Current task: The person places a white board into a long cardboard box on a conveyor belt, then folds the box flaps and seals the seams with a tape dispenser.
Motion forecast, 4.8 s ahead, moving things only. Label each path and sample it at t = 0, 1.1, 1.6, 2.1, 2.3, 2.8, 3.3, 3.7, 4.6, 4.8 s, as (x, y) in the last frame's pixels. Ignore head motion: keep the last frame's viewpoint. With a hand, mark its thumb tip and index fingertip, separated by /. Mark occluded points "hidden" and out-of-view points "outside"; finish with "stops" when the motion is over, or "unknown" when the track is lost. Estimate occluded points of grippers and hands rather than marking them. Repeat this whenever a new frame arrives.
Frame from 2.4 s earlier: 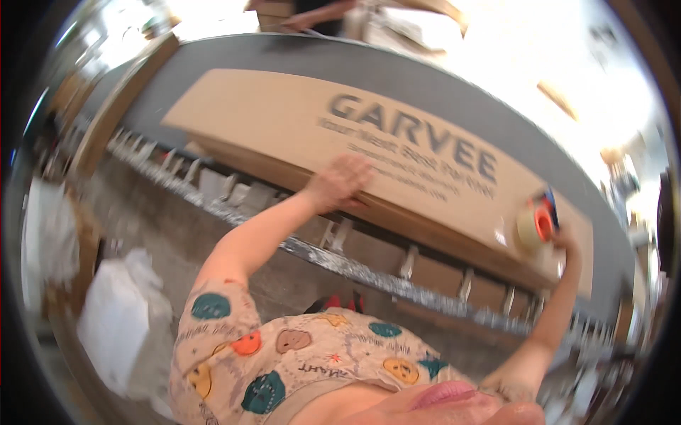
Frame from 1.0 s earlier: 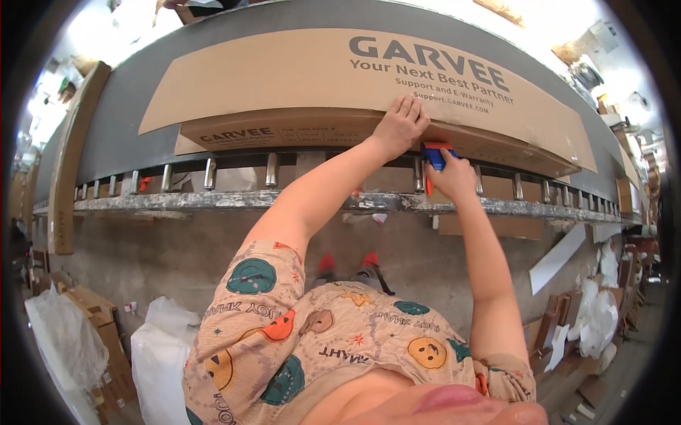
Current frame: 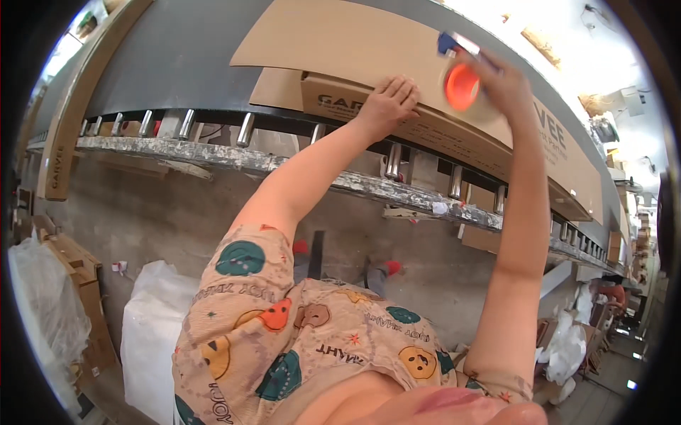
blue and orange tape dispenser: (462, 76) (356, 140) (279, 134) (332, 182) (413, 219) (451, 242) (448, 195) (339, 112) (547, 205) (597, 244)
left hand: (414, 113)/(415, 88) (302, 90)/(304, 65) (298, 89)/(300, 69) (309, 91)/(309, 59) (341, 132)/(326, 115) (411, 177)/(429, 196) (385, 122)/(386, 127) (236, 76)/(229, 76) (306, 90)/(285, 76) (482, 140)/(476, 121)
right hand: (465, 75)/(475, 71) (362, 117)/(373, 104) (290, 136)/(325, 114) (355, 169)/(353, 159) (436, 209)/(421, 180) (442, 249)/(455, 219) (462, 207)/(456, 168) (359, 128)/(344, 91) (542, 230)/(542, 206) (583, 257)/(589, 239)

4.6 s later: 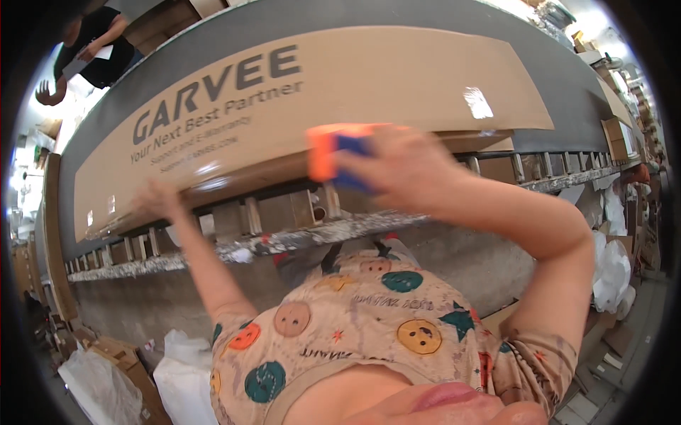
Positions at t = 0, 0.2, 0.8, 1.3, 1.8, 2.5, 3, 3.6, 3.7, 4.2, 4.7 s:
long GARVEE cardboard box: (234, 122) (234, 122) (234, 122) (234, 122) (234, 122) (192, 134) (213, 136) (231, 184) (240, 201) (298, 232) (389, 208)
blue and orange tape dispenser: (343, 157) (523, 152) (545, 143) (410, 90) (342, 200) stops
left hand: (160, 175)/(145, 175) (262, 134)/(236, 127) (487, 128)/(488, 104) (402, 134)/(403, 108) (129, 178)/(124, 200) (122, 199)/(120, 217) (329, 135)/(291, 153) (319, 192)/(286, 217) (314, 210)/(282, 230) (489, 205)/(449, 198) (447, 225)/(437, 213)
right hand: (379, 186)/(348, 159) (527, 176)/(515, 149) (539, 161)/(545, 146) (445, 50)/(432, 47) (380, 26)/(383, 21) (391, 32)/(396, 29) (390, 23)/(395, 26) (417, 82)/(423, 74) (422, 96)/(427, 84) (417, 105)/(415, 89) (467, 160)/(454, 177)

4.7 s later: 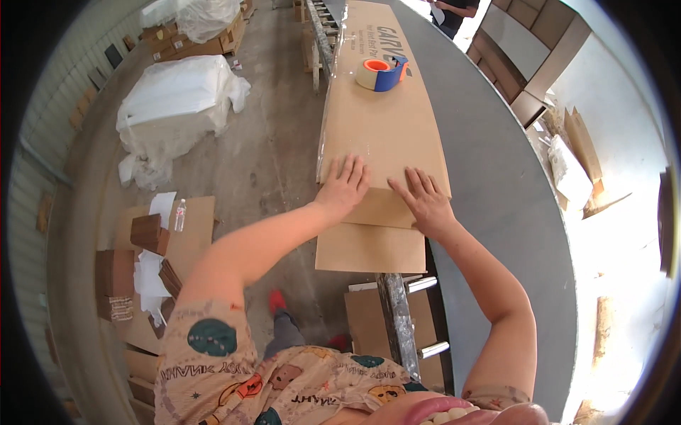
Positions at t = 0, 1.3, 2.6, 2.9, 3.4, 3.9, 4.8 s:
long GARVEE cardboard box: (378, 64) (377, 79) (370, 55) (382, 87) (380, 89) (366, 53) (359, 72)
blue and orange tape dispenser: (381, 73) (381, 73) (429, 135) (408, 145) (366, 177) (369, 178) (436, 151)
left hand: (351, 207)/(366, 169) (374, 173)/(380, 147) (373, 165)/(373, 132) (373, 154)/(374, 122) (370, 151)/(369, 119) (371, 153)/(391, 123) (317, 96)/(325, 101)
right hand: (415, 222)/(398, 182) (393, 185)/(384, 194) (442, 143)/(446, 150) (446, 141)/(436, 142) (375, 181)/(394, 169) (369, 170)/(373, 168) (448, 153)/(436, 156)

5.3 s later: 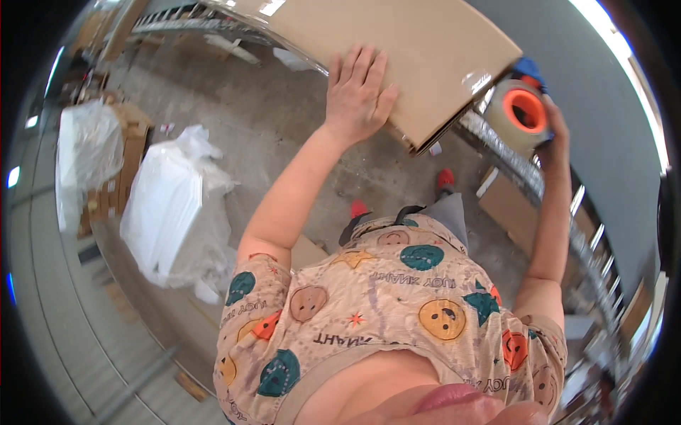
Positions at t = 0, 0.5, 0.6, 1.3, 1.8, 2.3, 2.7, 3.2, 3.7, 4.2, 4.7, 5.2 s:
long GARVEE cardboard box: (362, 27) outside outside outside outside outside outside outside outside outside outside outside
blue and orange tape dispenser: (520, 108) (340, 179) (352, 182) (569, 94) (528, 42) (485, 82) (318, 132) (298, 141) (220, 63) outside outside outside
left hand: (397, 89)/(383, 57) (415, 135)/(431, 73) (417, 134)/(453, 88) (480, 24)/(470, 24) (457, 8)/(453, 9) (477, 11)/(468, 12) (249, 93)/(253, 95) (367, 96)/(373, 94) (238, 133)/(237, 139) (211, 2)/(212, 6) outside outside
right hand: (543, 107)/(528, 104) (370, 142)/(370, 127) (372, 135)/(366, 122) (538, 97)/(517, 92) (501, 49)/(481, 46) (494, 102)/(482, 94) (344, 124)/(357, 109) (312, 134)/(313, 121) (264, 53)/(269, 47) outside outside outside

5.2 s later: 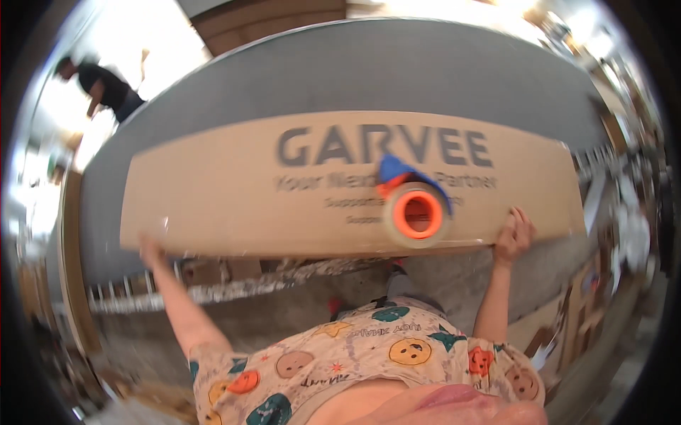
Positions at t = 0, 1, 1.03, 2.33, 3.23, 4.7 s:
long GARVEE cardboard box: (362, 186) (388, 160) (384, 154) (383, 202) (349, 303) (397, 292)
left hand: (156, 224)/(160, 224) (251, 336)/(251, 334) (254, 332)/(255, 332) (223, 272)/(230, 270) (317, 372)/(321, 375) (349, 393)/(355, 394)
right hand: (519, 224)/(520, 214) (496, 114)/(495, 104) (491, 117)/(487, 108) (290, 360)/(289, 336) (358, 388)/(343, 384) (365, 405)/(358, 397)

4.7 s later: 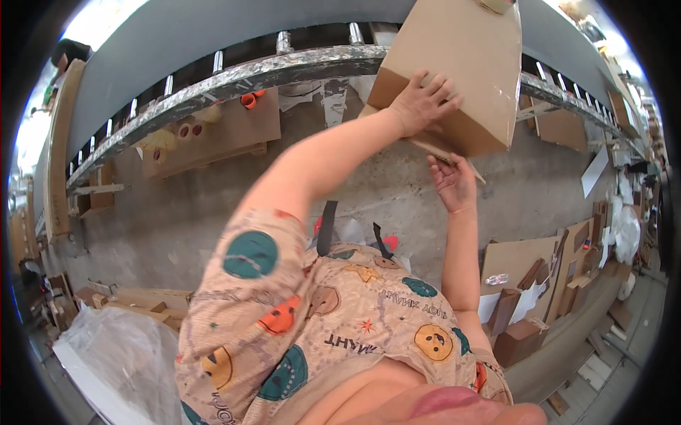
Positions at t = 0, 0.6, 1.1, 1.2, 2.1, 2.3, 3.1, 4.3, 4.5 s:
long GARVEE cardboard box: (463, 42) outside outside outside (410, 38) (399, 39) (414, 26) (451, 4) outside
blue and orange tape dispenser: (497, 4) (497, 4) outside (482, 25) (437, 88) (387, 153) (492, 176) (393, 148) (396, 119)
left hand: (440, 114)/(457, 93) (415, 120)/(436, 84) (408, 126)/(426, 92) (409, 128)/(429, 97) (391, 117)/(406, 89) (383, 114)/(397, 85) (320, 36)/(324, 45) (464, 161)/(483, 139) (431, 209)/(470, 200)
right hand: (454, 154)/(441, 150) (494, 29)/(490, 32) (487, 8)/(487, 11) (497, 29)/(495, 31) (436, 73)/(455, 79) (374, 159)/(406, 147) (511, 176)/(493, 164) (411, 158)/(413, 146) (407, 138)/(415, 133)

